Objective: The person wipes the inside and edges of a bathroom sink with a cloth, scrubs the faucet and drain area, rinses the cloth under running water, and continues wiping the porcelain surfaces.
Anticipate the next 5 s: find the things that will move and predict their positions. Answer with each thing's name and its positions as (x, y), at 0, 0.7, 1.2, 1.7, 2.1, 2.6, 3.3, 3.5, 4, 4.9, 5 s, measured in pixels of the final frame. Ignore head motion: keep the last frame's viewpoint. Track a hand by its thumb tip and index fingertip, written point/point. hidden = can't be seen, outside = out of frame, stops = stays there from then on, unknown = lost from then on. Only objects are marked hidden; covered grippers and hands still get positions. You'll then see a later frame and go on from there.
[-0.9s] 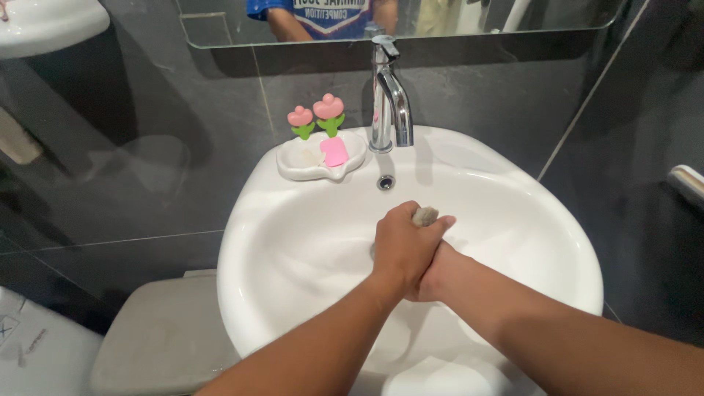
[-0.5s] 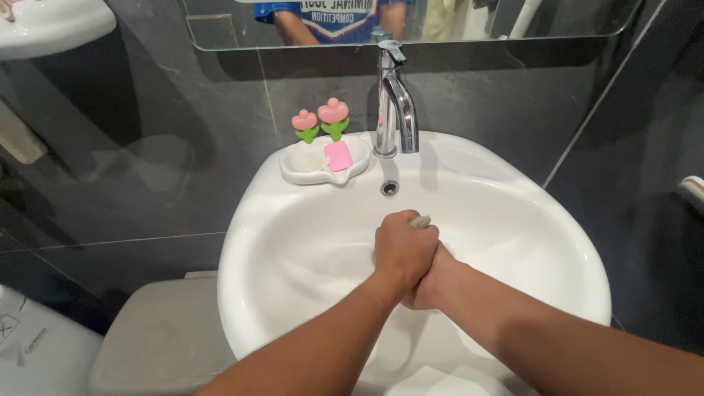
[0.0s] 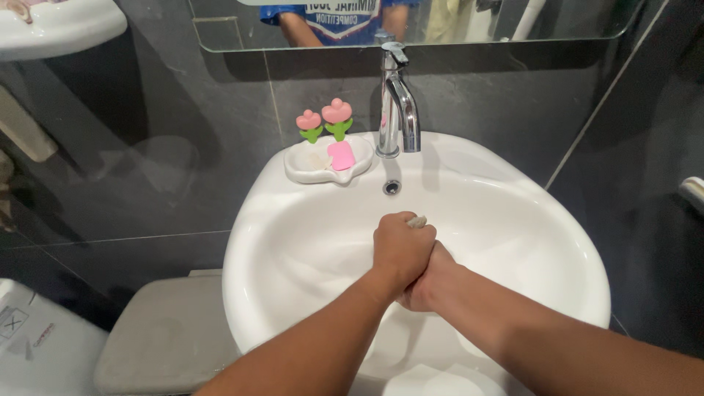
gray-beige cloth: (416, 222) (417, 258) (395, 247) (418, 241) (416, 244) (448, 252) (442, 240) (459, 239) (517, 247) (531, 266) (529, 264)
white soap dish with pink tulips: (329, 160) (329, 160) (329, 160) (329, 160) (329, 160) (329, 160) (325, 162) (340, 178) (450, 201) (462, 151) (459, 150)
left hand: (425, 233)/(417, 244) (402, 215)/(399, 226) (403, 181)/(404, 195) (385, 236)/(395, 241) (383, 216)/(421, 239) (431, 242)/(435, 236) (293, 173)/(298, 173) (299, 186)/(303, 189) (401, 197)/(400, 202) (436, 138)/(415, 154) (433, 137)/(413, 155)
right hand: (408, 228)/(398, 240) (432, 244)/(421, 251) (409, 231)/(398, 231) (430, 197)/(412, 210) (440, 208)/(414, 225) (443, 215)/(419, 233) (473, 211)/(430, 218) (488, 210)/(445, 212) (554, 221)/(505, 219) (569, 239)/(513, 238) (565, 238)/(510, 239)

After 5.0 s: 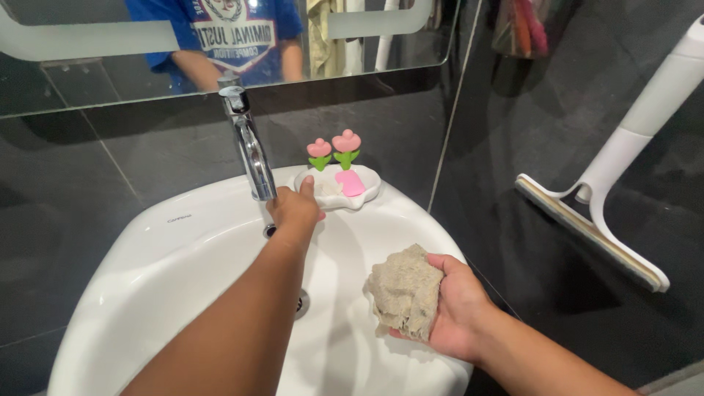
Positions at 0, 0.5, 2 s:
gray-beige cloth: (405, 291) (358, 307) (119, 246)
left hand: (309, 177)/(296, 196) (264, 242)/(264, 244) (124, 312)/(115, 296)
right hand: (428, 260)/(387, 269) (371, 266)/(342, 280) (113, 259)/(120, 255)

